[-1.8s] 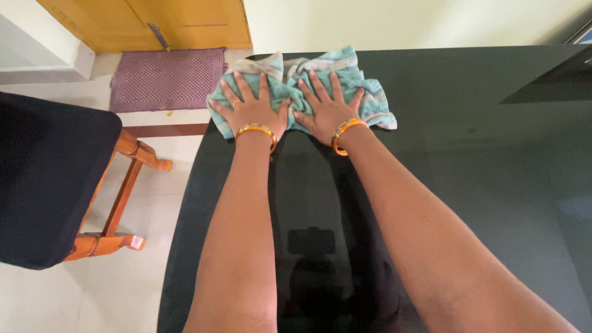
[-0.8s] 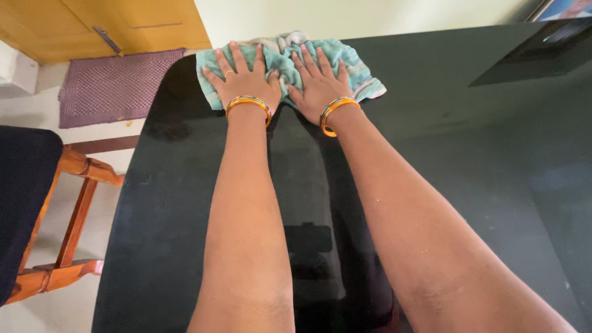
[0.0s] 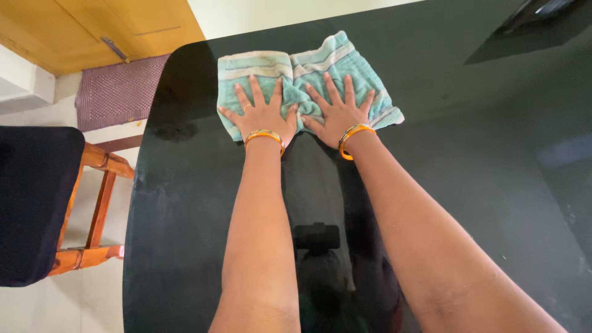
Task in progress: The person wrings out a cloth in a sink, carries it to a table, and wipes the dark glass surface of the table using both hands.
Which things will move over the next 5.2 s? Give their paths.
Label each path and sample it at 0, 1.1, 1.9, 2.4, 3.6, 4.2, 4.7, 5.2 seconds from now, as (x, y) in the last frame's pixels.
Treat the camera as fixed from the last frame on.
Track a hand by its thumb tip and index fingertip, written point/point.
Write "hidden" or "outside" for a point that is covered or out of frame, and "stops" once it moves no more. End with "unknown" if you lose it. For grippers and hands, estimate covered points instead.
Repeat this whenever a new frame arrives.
teal striped cloth: (302, 89) (339, 159) (355, 199) (366, 234) (396, 306) (386, 283) (306, 283) (238, 310)
right hand: (303, 121)/(309, 86) (341, 196)/(346, 154) (357, 235)/(362, 188) (368, 275)/(377, 220) (409, 327)/(414, 290) (372, 275)/(408, 239) (305, 288)/(310, 239) (261, 309)/(228, 288)

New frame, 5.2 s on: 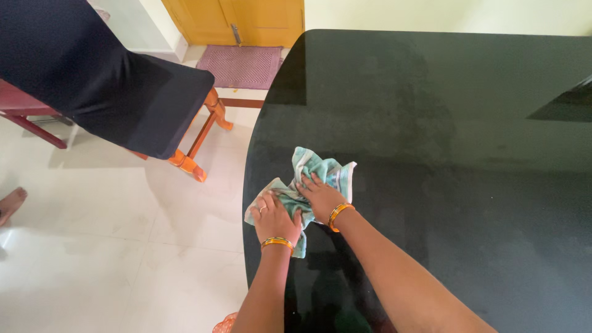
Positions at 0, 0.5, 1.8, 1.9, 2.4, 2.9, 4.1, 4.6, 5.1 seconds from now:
teal striped cloth: (300, 194) (323, 194) (373, 234) (369, 234) (341, 222) (315, 190) (308, 195) (309, 222) (313, 247)
left hand: (299, 212)/(269, 192) (325, 214)/(312, 189) (355, 255)/(362, 237) (348, 254)/(358, 236) (309, 236)/(327, 219) (281, 201)/(301, 182) (281, 208)/(288, 189) (281, 241)/(283, 217) (285, 273)/(284, 246)
right hand: (313, 203)/(296, 183) (337, 203)/(324, 183) (385, 256)/(375, 228) (378, 258)/(368, 228) (342, 246)/(343, 216) (311, 208)/(314, 184) (308, 216)/(312, 188) (311, 245)/(312, 214) (315, 275)/(316, 235)

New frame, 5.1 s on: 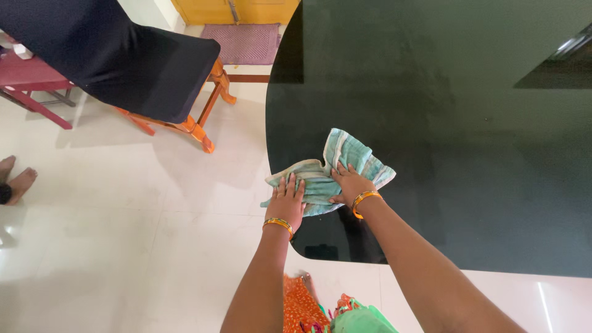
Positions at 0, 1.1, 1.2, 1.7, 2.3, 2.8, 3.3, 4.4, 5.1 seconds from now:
teal striped cloth: (328, 179) (343, 211) (345, 211) (346, 213) (347, 210) (352, 216) (354, 219) (349, 216) (363, 220)
left hand: (305, 203)/(302, 180) (327, 244)/(322, 219) (328, 245)/(322, 218) (332, 245)/(318, 206) (334, 242)/(321, 215) (334, 248)/(334, 235) (342, 246)/(329, 219) (340, 252)/(323, 211) (368, 255)/(363, 224)
right hand: (332, 203)/(331, 169) (353, 238)/(350, 202) (354, 239)/(350, 202) (355, 240)/(351, 203) (356, 240)/(353, 200) (358, 238)/(357, 209) (360, 239)/(361, 217) (355, 237)/(353, 212) (386, 243)/(371, 222)

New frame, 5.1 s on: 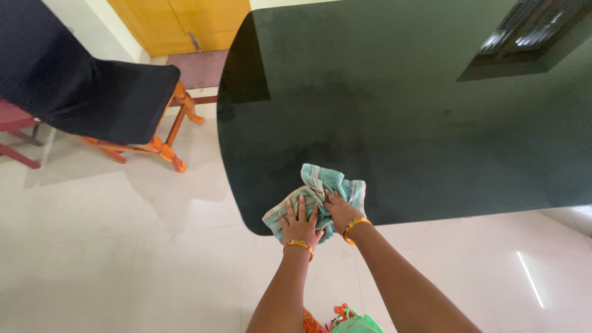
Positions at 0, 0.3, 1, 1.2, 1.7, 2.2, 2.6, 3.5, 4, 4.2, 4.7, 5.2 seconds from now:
teal striped cloth: (316, 201) (335, 200) (381, 193) (395, 192) (425, 190) (428, 190) (430, 179) (433, 172) (442, 174) (450, 181) (479, 190) (502, 194)
left hand: (324, 231)/(317, 204) (344, 231)/(335, 203) (390, 217)/(382, 192) (404, 216)/(397, 190) (432, 216)/(426, 189) (435, 213)/(430, 185) (441, 199)/(436, 172) (440, 190)/(438, 164) (451, 199)/(448, 168) unknown
right hand: (339, 219)/(325, 202) (356, 215)/(342, 198) (395, 209)/(390, 188) (412, 207)/(404, 185) (441, 209)/(434, 186) (441, 206)/(440, 183) (443, 195)/(444, 170) (442, 191)/(448, 162) (458, 192)/(456, 165) (469, 200)/(465, 173) (501, 211)/(494, 186) (530, 217)/(518, 195)

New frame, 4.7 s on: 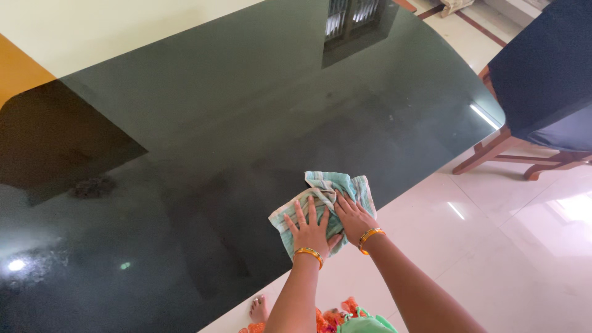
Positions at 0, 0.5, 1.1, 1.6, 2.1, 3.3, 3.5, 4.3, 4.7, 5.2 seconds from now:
teal striped cloth: (324, 211) (345, 204) (351, 200) (332, 204) (287, 212) (200, 212) (200, 212) (195, 207) (195, 197) (224, 170)
left hand: (340, 236)/(327, 206) (357, 227)/(351, 202) (362, 219)/(359, 198) (326, 220)/(326, 197) (276, 224)/(273, 201) (174, 220)/(176, 205) (174, 217)/(171, 211) (188, 205)/(157, 205) (192, 193)/(157, 183) (223, 164)/(196, 147)
right hand: (348, 223)/(335, 201) (374, 216)/(359, 198) (377, 208)/(366, 197) (350, 216)/(339, 199) (299, 221)/(293, 204) (231, 214)/(215, 204) (228, 216)/(219, 214) (230, 227)/(210, 205) (232, 218)/(218, 193) (250, 201)/(245, 174)

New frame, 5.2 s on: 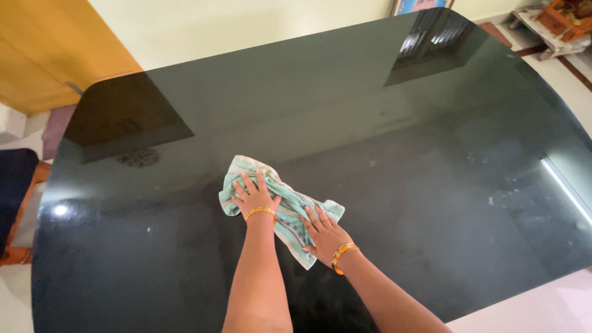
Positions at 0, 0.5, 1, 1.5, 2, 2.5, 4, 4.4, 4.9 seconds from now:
teal striped cloth: (282, 205) (335, 197) (367, 199) (361, 199) (340, 211) (300, 222) (299, 184) (342, 177) (388, 182)
left hand: (281, 196)/(257, 171) (338, 189)/(322, 160) (372, 199)/(357, 165) (362, 219)/(337, 176) (340, 232)/(300, 196) (298, 231)/(252, 211) (306, 181)/(267, 157) (351, 181)/(317, 148) (394, 193)/(369, 152)
right hand: (304, 249)/(304, 216) (347, 245)/(351, 213) (375, 245)/(381, 214) (379, 245)/(378, 212) (372, 249)/(355, 224) (335, 254)/(318, 232) (318, 223)/(320, 192) (355, 219)/(360, 189) (398, 226)/(407, 197)

